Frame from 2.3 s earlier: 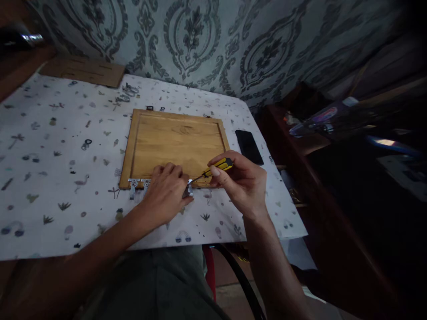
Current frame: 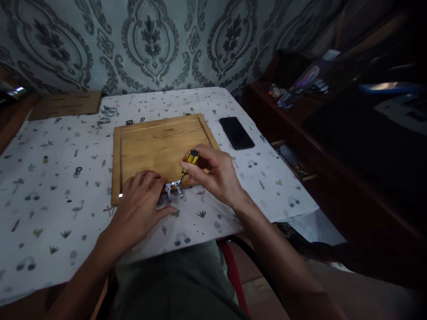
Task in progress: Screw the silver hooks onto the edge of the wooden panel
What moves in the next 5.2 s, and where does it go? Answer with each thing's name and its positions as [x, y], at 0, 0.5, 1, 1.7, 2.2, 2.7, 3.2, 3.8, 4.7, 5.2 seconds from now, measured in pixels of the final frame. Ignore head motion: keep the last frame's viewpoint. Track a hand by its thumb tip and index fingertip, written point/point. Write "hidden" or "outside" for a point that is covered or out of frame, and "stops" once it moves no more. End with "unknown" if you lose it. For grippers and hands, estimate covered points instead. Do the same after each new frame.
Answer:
left hand: [171, 204]/[168, 185] [172, 201]/[169, 186] [173, 200]/[170, 187] [182, 202]/[174, 185] [181, 196]/[177, 186] [181, 193]/[175, 180] [116, 187]/[116, 181] [120, 192]/[115, 177] [163, 203]/[157, 187] [164, 201]/[158, 188]

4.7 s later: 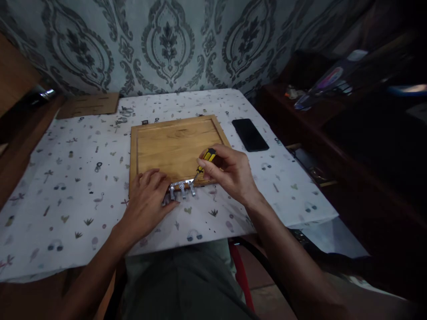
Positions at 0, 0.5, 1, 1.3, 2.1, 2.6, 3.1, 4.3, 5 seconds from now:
left hand: [177, 199]/[172, 184] [177, 198]/[172, 185] [179, 202]/[172, 182] [165, 201]/[155, 178] [165, 202]/[159, 185] [168, 200]/[161, 187] [169, 201]/[161, 186] [154, 204]/[150, 185] [156, 201]/[149, 184]

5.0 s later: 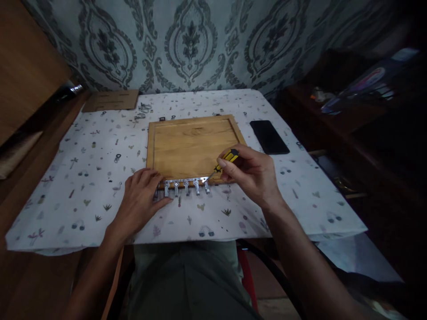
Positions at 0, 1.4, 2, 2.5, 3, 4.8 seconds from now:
left hand: [171, 195]/[165, 178] [171, 197]/[164, 177] [97, 168]/[98, 168] [115, 164]/[119, 160] [135, 130]/[132, 123] [163, 132]/[165, 131]
right hand: [215, 161]/[221, 166] [215, 158]/[221, 165] [211, 158]/[220, 162] [211, 152]/[218, 158] [212, 151]/[220, 161] [216, 154]/[224, 161]

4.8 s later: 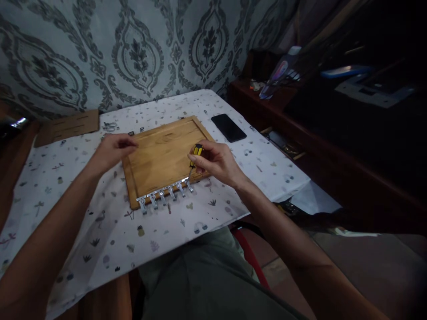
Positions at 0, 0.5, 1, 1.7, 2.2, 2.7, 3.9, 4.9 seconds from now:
yellow and black screwdriver: [195, 156] [199, 157] [200, 157] [199, 156] [200, 156] [201, 157] [202, 158] [204, 161]
left hand: [135, 149]/[136, 147] [185, 175]/[188, 175] [184, 177]/[187, 178] [185, 178]/[188, 177] [185, 179]/[185, 177] [192, 175]/[190, 175] [191, 191]/[184, 181] [191, 190]/[186, 182]
right hand: [185, 159]/[195, 161] [190, 158]/[197, 163] [190, 159]/[197, 162] [190, 158]/[197, 162] [191, 158]/[198, 163] [192, 159]/[198, 163] [194, 160]/[199, 163] [196, 162]/[201, 164]

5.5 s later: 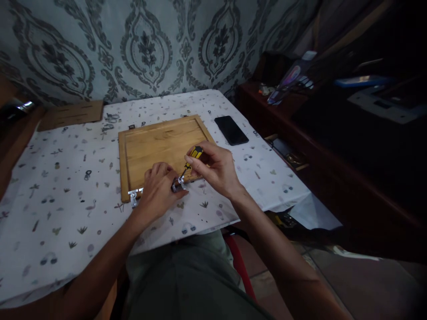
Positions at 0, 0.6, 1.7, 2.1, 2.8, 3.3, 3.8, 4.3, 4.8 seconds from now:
yellow and black screwdriver: [193, 158] [188, 159] [178, 157] [180, 160] [177, 159] [173, 161] [176, 161] [176, 163] [182, 161]
right hand: [182, 159]/[190, 162] [178, 160]/[188, 163] [173, 161]/[176, 147] [171, 162]/[184, 155] [170, 159]/[179, 147] [165, 161]/[176, 151] [168, 156]/[177, 151] [166, 155]/[174, 150] [177, 156]/[184, 151]

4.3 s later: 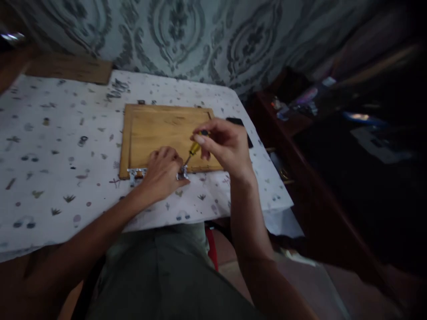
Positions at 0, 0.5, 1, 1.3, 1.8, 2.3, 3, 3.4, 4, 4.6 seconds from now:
right hand: [191, 135]/[194, 132] [203, 139]/[204, 136] [190, 142]/[197, 138] [185, 141]/[196, 137] [187, 140]/[192, 137] [186, 144]/[193, 138] [183, 146]/[194, 140] [183, 146]/[185, 135] [182, 147]/[196, 145] [184, 148]/[195, 148]

